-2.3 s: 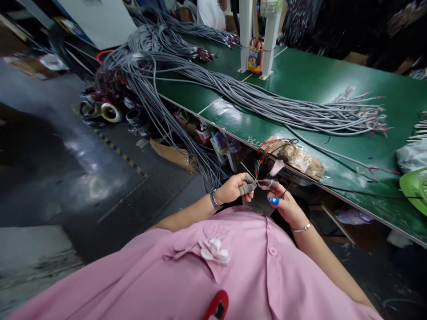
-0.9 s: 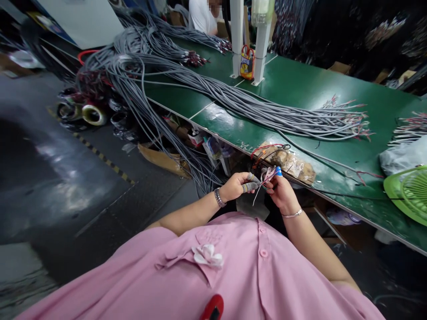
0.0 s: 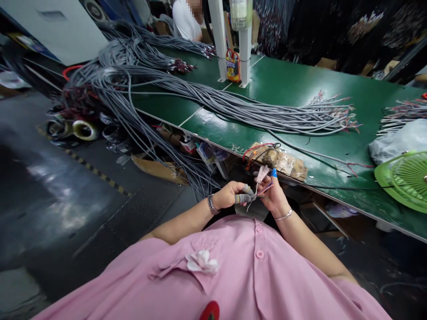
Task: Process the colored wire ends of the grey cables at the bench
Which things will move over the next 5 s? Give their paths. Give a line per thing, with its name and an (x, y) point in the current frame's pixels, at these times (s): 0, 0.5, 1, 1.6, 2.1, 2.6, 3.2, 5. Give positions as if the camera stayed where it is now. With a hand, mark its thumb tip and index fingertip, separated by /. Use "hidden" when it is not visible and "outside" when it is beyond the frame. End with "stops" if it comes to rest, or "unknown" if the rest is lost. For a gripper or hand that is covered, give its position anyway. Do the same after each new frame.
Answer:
grey cable with colored wire ends: (251, 197) (243, 203) (249, 187) (253, 187) (239, 208) (226, 189) (244, 189) hidden
left hand: (252, 199)/(252, 199) (243, 206)/(246, 203) (248, 191)/(251, 188) (254, 190)/(255, 189) (239, 208)/(241, 208) (227, 200)/(230, 189) (241, 192)/(245, 190) (245, 147)/(249, 141)
right hand: (272, 169)/(262, 177) (274, 172)/(265, 180) (268, 170)/(266, 179) (265, 168)/(264, 177) (273, 175)/(265, 182) (268, 181)/(266, 185) (271, 170)/(264, 178) (328, 160)/(317, 164)

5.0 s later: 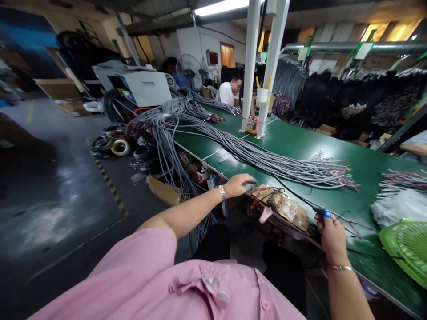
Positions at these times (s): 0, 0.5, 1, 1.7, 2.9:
small bunch of grey cables: hidden hidden hidden (269, 174) (243, 137)
left hand: (254, 187)/(257, 183) (267, 177)/(262, 167) (262, 181)/(266, 169) (271, 180)/(268, 173) (253, 142)/(245, 144)
right hand: (324, 212)/(315, 214) (319, 214)/(316, 216) (320, 214)/(315, 214) (327, 218)/(323, 224) (312, 212)/(317, 207)

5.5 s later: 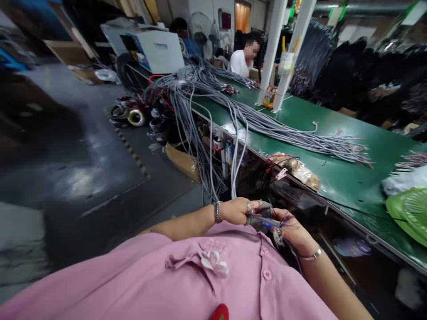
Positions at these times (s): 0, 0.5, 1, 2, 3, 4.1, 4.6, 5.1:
small bunch of grey cables: (257, 215) (235, 188) (251, 187) (251, 185) (238, 181) (253, 184) (260, 167) (262, 169)
left hand: (259, 227)/(264, 218) (249, 199)/(248, 200) (261, 196)/(252, 203) (262, 192)/(255, 193) (246, 189)/(244, 195) (261, 194)/(263, 197) (270, 174)/(272, 175) (272, 175)/(273, 177)
right hand: (266, 224)/(264, 224) (264, 204)/(262, 205) (261, 192)/(262, 199) (266, 208)/(258, 204) (258, 192)/(258, 179) (289, 187)/(286, 188) (284, 173)/(280, 180) (289, 169)/(279, 176)

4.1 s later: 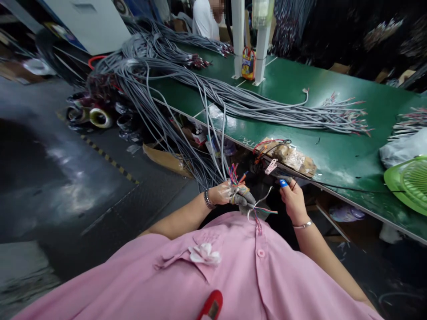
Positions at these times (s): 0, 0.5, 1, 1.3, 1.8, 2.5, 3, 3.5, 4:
small bunch of grey cables: (237, 191) (245, 165) (247, 166) (251, 166) (247, 171) (243, 194) (249, 190) (240, 191) hidden
left hand: (246, 205)/(251, 203) (256, 174)/(260, 172) (259, 173)/(261, 173) (262, 174)/(264, 174) (256, 180)/(259, 181) (250, 204)/(245, 210) (256, 203)/(253, 204) (251, 204)/(253, 207) unknown
right hand: (281, 181)/(278, 182) (273, 167)/(270, 174) (278, 161)/(269, 170) (277, 160)/(271, 169) (284, 169)/(270, 174) (266, 195)/(263, 196) (265, 204)/(261, 195) (266, 192)/(266, 199) (279, 174)/(272, 180)

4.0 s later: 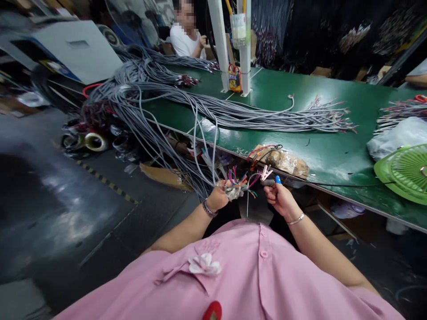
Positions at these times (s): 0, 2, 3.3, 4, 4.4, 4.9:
small bunch of grey cables: hidden (245, 212) (247, 179) (254, 180) (242, 190) (239, 194)
right hand: (273, 179)/(268, 186) (281, 188)/(268, 199) (274, 169)/(267, 178) (272, 167)/(267, 175) (280, 173)/(272, 181) (278, 186)/(272, 187)

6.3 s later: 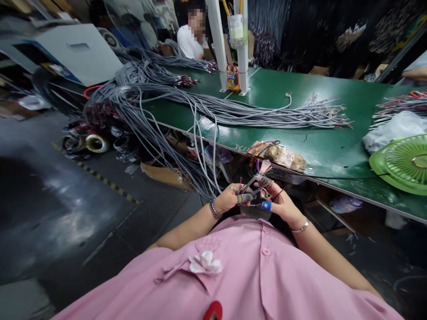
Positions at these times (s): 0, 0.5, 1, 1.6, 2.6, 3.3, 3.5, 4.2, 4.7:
small bunch of grey cables: (244, 190) (245, 191) (242, 192) (238, 190) (236, 191) (240, 195) (239, 199) (240, 195) (236, 193)
left hand: (254, 199)/(249, 202) (250, 200)/(249, 201) (241, 201)/(246, 205) (241, 195)/(245, 202) (242, 195)/(243, 196) (247, 197)/(247, 199) (247, 202)/(247, 204) (246, 197)/(246, 199) (242, 196)/(243, 197)
right hand: (262, 204)/(257, 183) (263, 197)/(259, 200) (273, 192)/(271, 196) (255, 195)/(252, 194) (264, 191)/(256, 196) (262, 196)/(258, 192) (273, 188)/(277, 189) (263, 196)/(260, 193) (271, 193)/(272, 195)

